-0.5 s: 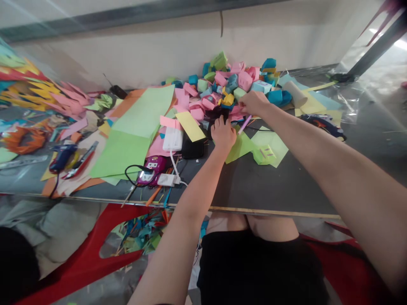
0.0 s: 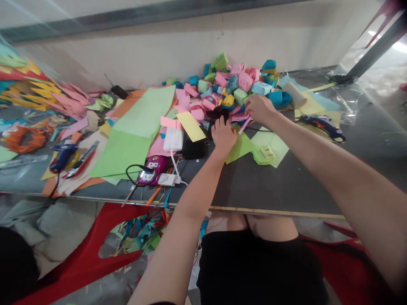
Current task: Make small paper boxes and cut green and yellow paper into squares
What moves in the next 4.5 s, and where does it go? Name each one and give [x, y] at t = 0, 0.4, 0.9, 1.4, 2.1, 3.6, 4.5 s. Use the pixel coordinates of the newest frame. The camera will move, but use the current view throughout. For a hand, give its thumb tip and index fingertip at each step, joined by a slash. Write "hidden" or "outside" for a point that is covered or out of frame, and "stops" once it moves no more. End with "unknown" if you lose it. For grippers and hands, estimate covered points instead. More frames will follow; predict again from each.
pink paper sheet: [243, 116] [250, 115] [264, 125] [259, 125] [247, 119] [242, 112] [247, 117]
scissors with red and yellow handles: hidden [355, 163] [355, 163] [342, 164] hidden [291, 146] [303, 141]
left hand: [230, 129]/[231, 121] [230, 130]/[231, 122] [237, 123]/[236, 109] [262, 122]/[262, 127] [254, 117]/[247, 125] [242, 109]/[233, 127] [249, 113]/[241, 129]

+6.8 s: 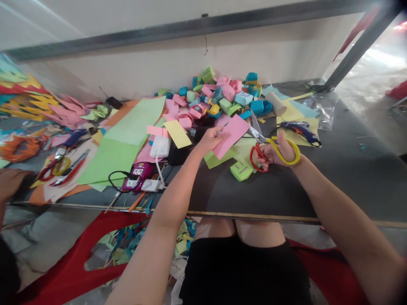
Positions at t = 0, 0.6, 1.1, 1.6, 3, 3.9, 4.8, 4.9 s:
pink paper sheet: [231, 136] [230, 135] [229, 132] [226, 133] [222, 154] [223, 154] [204, 138] [202, 136]
scissors with red and yellow handles: [265, 142] [265, 143] [263, 144] [259, 143] [255, 151] [260, 152] [263, 141] [261, 144]
left hand: [232, 135]/[233, 132] [231, 135]/[230, 134] [229, 132]/[225, 135] [228, 134]/[222, 139] [237, 139]/[217, 143] [237, 141]/[220, 145] unknown
right hand: [277, 130]/[261, 158] [277, 130]/[259, 159] [281, 134]/[265, 156] [269, 139]/[265, 159] [263, 151]/[252, 166] [255, 148]/[262, 163] [260, 146]/[265, 147] [260, 145]/[264, 145]

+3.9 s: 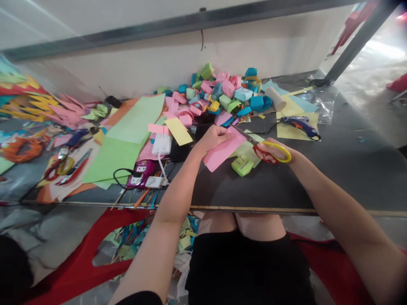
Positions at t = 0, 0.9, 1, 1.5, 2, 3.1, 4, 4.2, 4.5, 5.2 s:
pink paper sheet: [225, 149] [205, 134] [203, 132] stops
narrow pink paper strip: hidden hidden [174, 113] [210, 129] [243, 144] [246, 142] [246, 147] [246, 144] [244, 145] [242, 148]
scissors with red and yellow handles: [261, 147] [264, 136] [262, 139] [276, 136] [308, 156] stops
right hand: [256, 143]/[263, 157] [261, 141]/[266, 142] [261, 141]/[265, 140] [271, 142]/[276, 141] [305, 160]/[309, 156] [244, 147]/[243, 132] [257, 140]/[250, 142] [258, 139]/[251, 140] [253, 141]/[249, 141] [249, 147]/[240, 146]

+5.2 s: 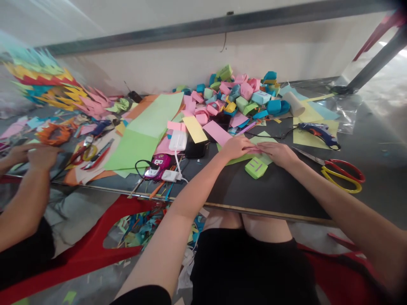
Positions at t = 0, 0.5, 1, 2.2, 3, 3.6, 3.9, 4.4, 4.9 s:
narrow pink paper strip: [254, 150] [254, 150] [255, 149] [255, 160] [258, 150] [258, 145] [262, 149] [261, 151] [259, 154]
small light green paper box: [256, 167] [256, 167] [256, 167] [265, 127] stops
left hand: [251, 149]/[254, 147] [251, 152]/[252, 150] [246, 153]/[250, 150] [260, 133]/[270, 121] [253, 135]/[249, 134] [260, 130]/[254, 135] [266, 136]/[259, 137] [265, 134]/[260, 138] [266, 136]/[259, 142]
right hand: [262, 150]/[253, 148] [265, 154]/[253, 148] [264, 159]/[257, 150] [251, 153]/[251, 153] [248, 144]/[260, 153] [256, 137]/[255, 143] [265, 131]/[263, 138] [264, 133]/[266, 141] [266, 130]/[266, 137]

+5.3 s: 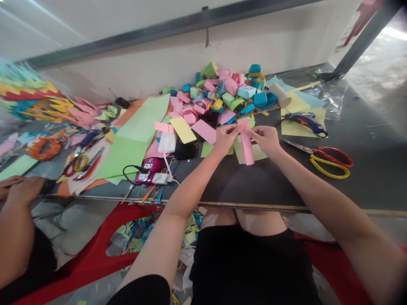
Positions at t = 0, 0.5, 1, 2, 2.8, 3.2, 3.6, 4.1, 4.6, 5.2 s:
narrow pink paper strip: [246, 142] [235, 130] [240, 124] [251, 129] [253, 127] [256, 124] [256, 123] [253, 121] [248, 118] [261, 127]
left hand: [244, 123]/[241, 130] [230, 115]/[229, 126] [243, 125]/[237, 138] [172, 66]/[170, 56] [201, 103]/[200, 99] [256, 138]/[248, 144] [253, 142]/[246, 150] [251, 137]/[245, 145] [248, 133]/[245, 144] [257, 147]/[248, 153]
right hand: [240, 129]/[247, 136] [232, 144]/[241, 148] [238, 138]/[249, 153] [251, 124]/[254, 140] [253, 124]/[254, 141] [255, 127]/[261, 140] [254, 129]/[256, 141] [241, 136]/[247, 150] [236, 140]/[254, 151] [246, 137]/[254, 151]

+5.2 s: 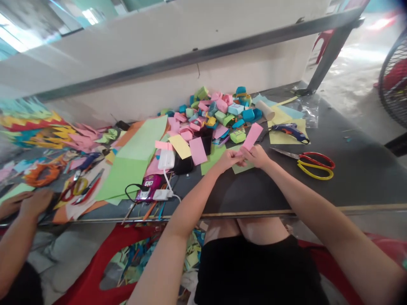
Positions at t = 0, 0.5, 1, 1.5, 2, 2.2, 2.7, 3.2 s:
narrow pink paper strip: [251, 139] [248, 145] [246, 149] [245, 146] [233, 134] [232, 134] [246, 144] [247, 147]
left hand: [250, 157]/[243, 163] [242, 163]/[237, 168] [239, 163]/[234, 171] [244, 158]/[242, 164] [234, 146]/[238, 152] [232, 144]/[234, 151] [246, 157]/[241, 164] [246, 157]/[242, 164]
right hand: [239, 149]/[248, 160] [239, 147]/[248, 157] [246, 141]/[252, 153] [247, 138]/[256, 154] unknown

